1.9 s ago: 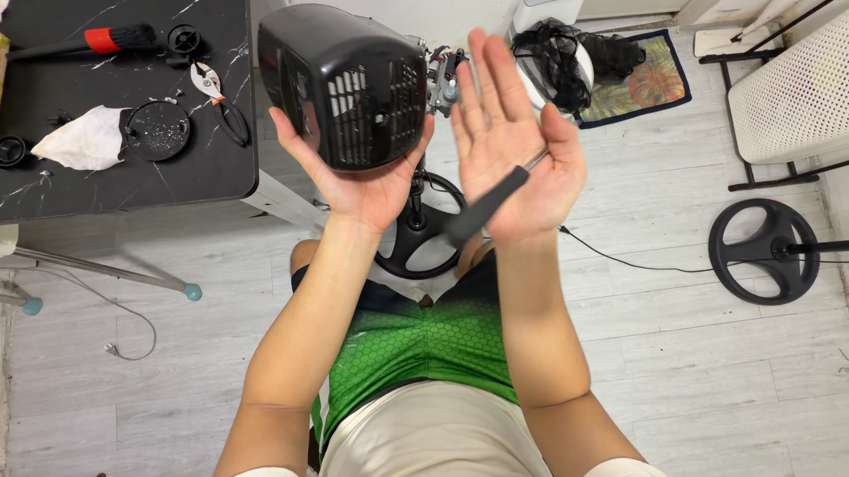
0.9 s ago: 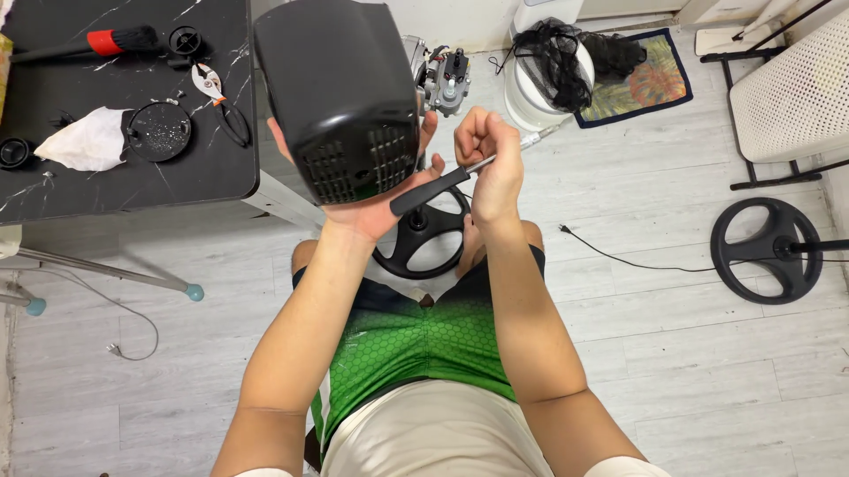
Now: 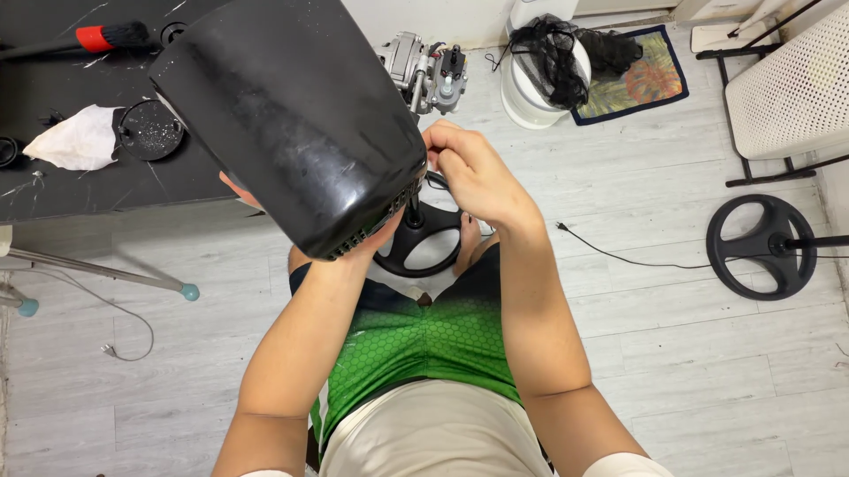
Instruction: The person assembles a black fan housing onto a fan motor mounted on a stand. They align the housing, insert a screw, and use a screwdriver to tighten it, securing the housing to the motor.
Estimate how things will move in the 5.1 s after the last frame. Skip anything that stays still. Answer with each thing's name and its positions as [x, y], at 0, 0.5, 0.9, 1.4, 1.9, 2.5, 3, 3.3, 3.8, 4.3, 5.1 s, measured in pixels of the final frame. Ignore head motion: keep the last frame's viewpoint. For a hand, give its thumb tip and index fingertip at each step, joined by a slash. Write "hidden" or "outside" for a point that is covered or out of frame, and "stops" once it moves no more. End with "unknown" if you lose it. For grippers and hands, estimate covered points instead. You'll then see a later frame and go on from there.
black fan motor housing: [292, 122] [227, 122] [299, 114] [356, 128] [360, 145] [357, 133] [356, 140] [356, 139] [345, 139] [361, 139] [360, 156]
black-handled screwdriver: [435, 179] [403, 172] [382, 168] hidden hidden hidden hidden hidden [415, 196] [417, 201] [420, 207]
small silver screw: hidden hidden [431, 113] [391, 155] [387, 170] [380, 155] [383, 167] [386, 168] [379, 171] hidden hidden
left hand: [288, 188]/[362, 102] [189, 213]/[219, 105] [237, 165]/[314, 107] [296, 163]/[362, 123] [305, 177]/[350, 132] [295, 166]/[357, 120] [297, 169]/[385, 133] [296, 166]/[377, 126] [276, 171]/[344, 126] [306, 194]/[336, 132] [310, 194]/[378, 142]
right hand: [445, 159]/[418, 161] [410, 134]/[402, 158] [422, 125]/[415, 111] [391, 168]/[396, 149] [392, 187]/[394, 167] [391, 166]/[387, 150] [400, 171]/[395, 156] [397, 173]/[398, 155] [441, 138]/[434, 124] [458, 145]/[431, 131] [406, 169]/[397, 164]

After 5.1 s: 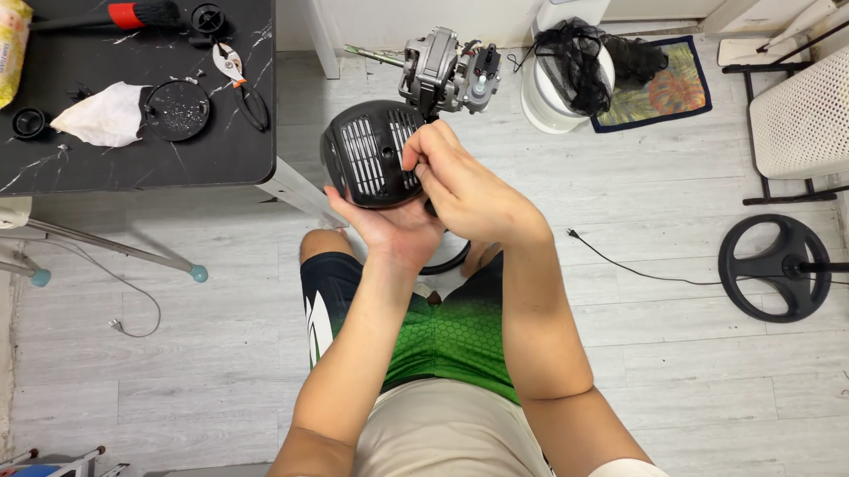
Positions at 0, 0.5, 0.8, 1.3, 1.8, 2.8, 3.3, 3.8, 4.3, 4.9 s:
black fan motor housing: [375, 154] [374, 163] [378, 166] [380, 163] [388, 176] stops
black-handled screwdriver: [432, 207] [435, 215] [440, 215] [443, 209] [453, 217] [464, 223] [461, 223] [459, 221] [456, 219] [447, 214]
small silver screw: hidden hidden hidden hidden hidden [404, 187] [410, 191] [418, 198] [413, 188] [401, 183]
left hand: [325, 188]/[395, 140] [319, 202]/[398, 158] [329, 207]/[405, 158] [330, 205]/[405, 167] [342, 208]/[419, 154] [351, 206]/[430, 165] [346, 205]/[431, 174] [353, 208]/[426, 170] [350, 210]/[427, 167] [345, 207]/[429, 165]
right hand: [424, 169]/[416, 163] [426, 153]/[417, 157] [441, 164]/[428, 176] [432, 118]/[424, 121] [412, 158]/[389, 140] [419, 204]/[409, 186] [424, 194]/[420, 182] [426, 202]/[440, 188] [418, 177]/[421, 167] [416, 188]/[419, 175]

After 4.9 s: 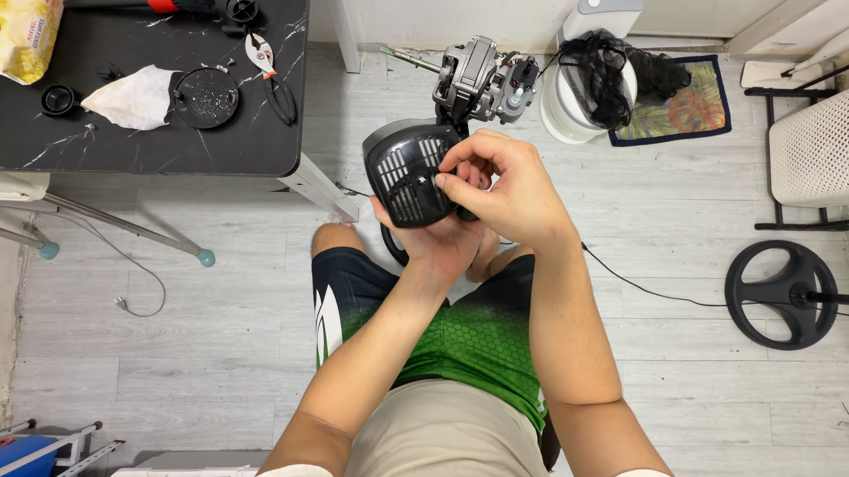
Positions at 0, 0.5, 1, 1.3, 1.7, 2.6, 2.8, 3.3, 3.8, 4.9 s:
black fan motor housing: [413, 172] [409, 172] [405, 172] [398, 168] [392, 164] [404, 161] stops
black-handled screwdriver: [467, 213] [463, 215] [459, 206] [456, 201] [452, 198] [494, 184] [498, 182] [498, 180] [502, 183] [503, 188]
small silver screw: [423, 179] [423, 183] [428, 184] [410, 178] [400, 176] [422, 172] stops
left hand: [365, 199]/[452, 163] [361, 200]/[449, 164] [365, 199]/[440, 168] [351, 201]/[427, 155] [343, 198]/[411, 148] [356, 185]/[435, 155] [355, 185]/[437, 151] [357, 183]/[438, 147] stops
right hand: [442, 185]/[446, 172] [442, 190]/[446, 179] [443, 190]/[453, 184] [463, 204]/[469, 181] [459, 216]/[452, 193] [470, 197]/[496, 163] [471, 194]/[498, 162] [472, 191]/[501, 158] [475, 193]/[507, 165] [478, 196]/[508, 170]

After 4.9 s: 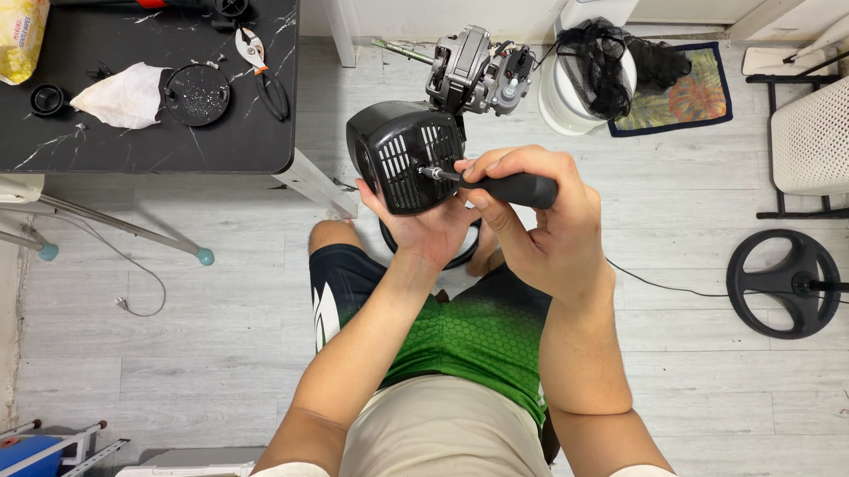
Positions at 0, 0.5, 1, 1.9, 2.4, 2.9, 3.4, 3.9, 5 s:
black fan motor housing: [403, 156] [402, 157] [400, 155] [391, 148] [372, 138] [402, 142] [509, 134] [572, 106] [498, 81]
black-handled screwdriver: [496, 184] [502, 194] [494, 214] [518, 190] [478, 163] [552, 188] [682, 195] [756, 190] [646, 110]
left hand: [354, 181]/[437, 145] [354, 185]/[428, 153] [348, 184]/[421, 142] [340, 176]/[408, 140] [331, 163]/[384, 133] [363, 157]/[412, 132] [366, 140]/[355, 130] [462, 84]/[457, 36] [440, 57]/[436, 27]
right hand: [470, 193]/[500, 166] [495, 197]/[507, 188] [489, 224]/[497, 216] [516, 198]/[528, 180] [441, 211]/[474, 91] [419, 215]/[465, 92] [520, 204]/[582, 94] [566, 169]/[653, 82] [514, 125]/[555, 36]

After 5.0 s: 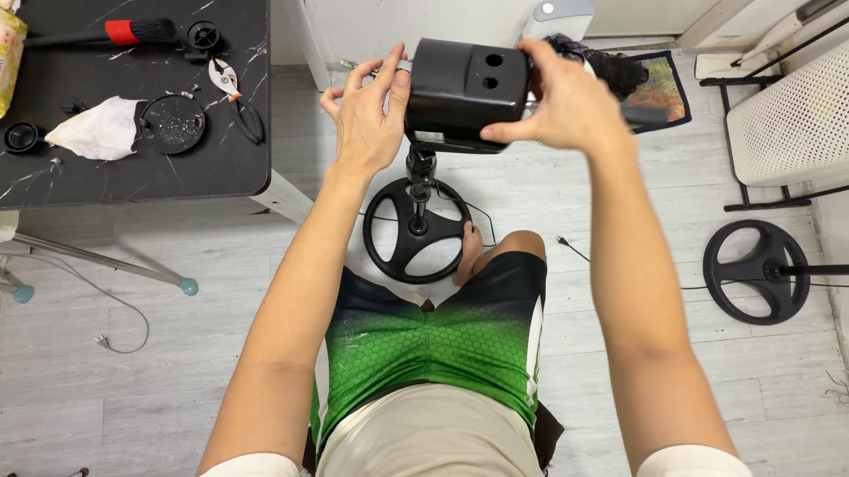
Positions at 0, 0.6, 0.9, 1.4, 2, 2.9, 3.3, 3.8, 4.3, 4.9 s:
black fan motor housing: [468, 95] [456, 90] [455, 92] [454, 93] [447, 83] stops
black-handled screwdriver: [613, 115] [585, 135] [577, 145] [561, 136] [556, 150] [552, 154] [555, 146] [554, 145] [560, 145] [562, 138]
left hand: [408, 76]/[403, 47] [414, 75]/[384, 26] [456, 96]/[438, 45] [456, 89]/[436, 36] [435, 75]/[416, 22] [423, 61]/[407, 17] [414, 48]/[399, 10] [425, 56]/[413, 21] [430, 61]/[413, 22] [431, 61]/[414, 17]
right hand: [488, 138]/[520, 49] [466, 151]/[510, 57] [464, 158]/[502, 58] [509, 132]/[513, 120] [510, 137]/[516, 126] [503, 128]/[510, 127] [505, 129]/[519, 118] [504, 132]/[514, 115] [508, 117]/[520, 119] [506, 120]/[521, 115]

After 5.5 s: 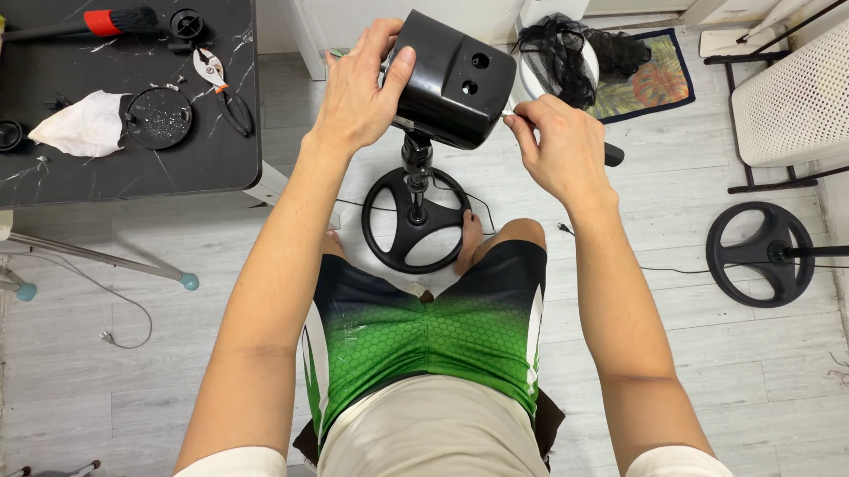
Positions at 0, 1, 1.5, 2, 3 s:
black fan motor housing: [451, 80] [436, 75] stops
black-handled screwdriver: [565, 135] [557, 127] [519, 122] [526, 119] [508, 100]
left hand: [409, 52]/[402, 28] [420, 49]/[398, 9] [418, 49]/[395, 8] [417, 45]/outside [408, 94]/[378, 19]
right hand: [506, 119]/[518, 121] [496, 117]/[507, 103] [495, 119]/[501, 102] [523, 132]/[515, 111] [455, 144]/[501, 49]

